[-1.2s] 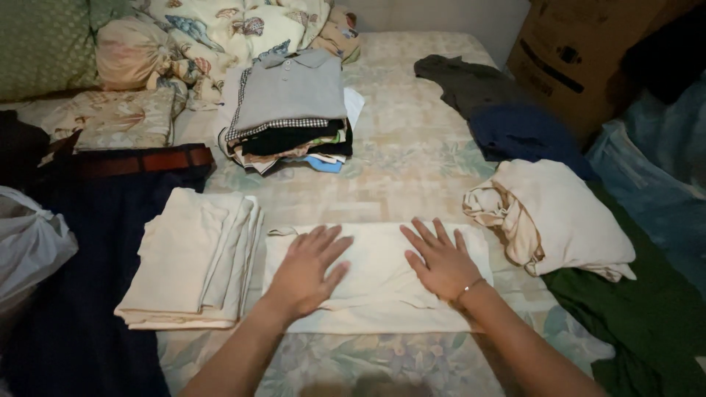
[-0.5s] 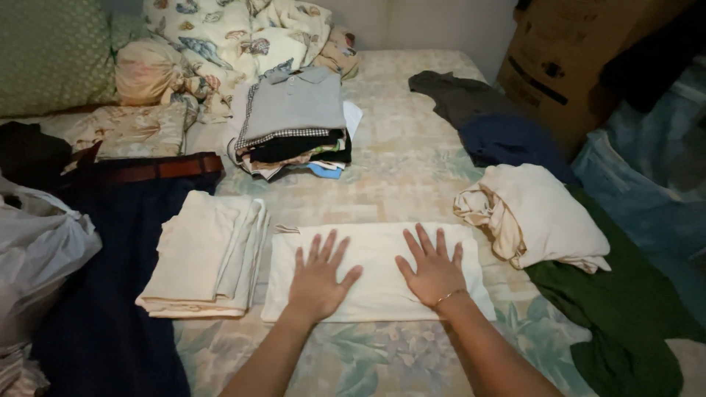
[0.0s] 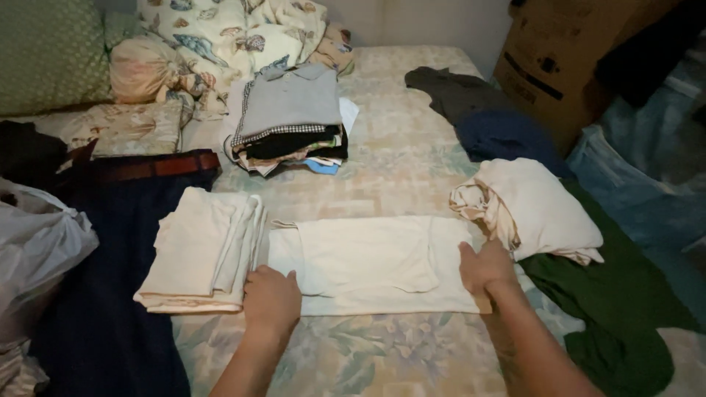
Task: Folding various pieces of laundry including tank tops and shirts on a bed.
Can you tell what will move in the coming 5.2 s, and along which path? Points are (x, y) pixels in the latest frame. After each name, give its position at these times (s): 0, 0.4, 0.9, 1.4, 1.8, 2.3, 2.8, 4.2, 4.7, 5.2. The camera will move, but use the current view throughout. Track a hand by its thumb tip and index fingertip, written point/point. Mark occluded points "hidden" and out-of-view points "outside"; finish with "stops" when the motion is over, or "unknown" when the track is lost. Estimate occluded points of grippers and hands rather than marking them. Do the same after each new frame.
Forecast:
white tank top: (375, 266) (370, 266) (362, 267) (349, 266) (336, 264) (339, 258) (373, 252) (377, 264) (375, 262) (366, 258)
left hand: (294, 273)/(264, 276) (402, 291)/(387, 269) (478, 309)/(474, 295) (387, 280)/(377, 279) (344, 294)/(340, 279) (291, 296)/(262, 302) (379, 280)/(371, 270) (367, 283)/(348, 288) (355, 232)/(358, 249) (346, 218)/(354, 228)
right hand: (464, 246)/(488, 243) (442, 225)/(464, 227) (440, 223)/(456, 218) (363, 211)/(373, 208) (347, 217)/(348, 212) (307, 222)/(303, 211) (372, 207)/(362, 202) (387, 225)/(389, 231) (392, 220)/(387, 235) (371, 270)/(366, 258)

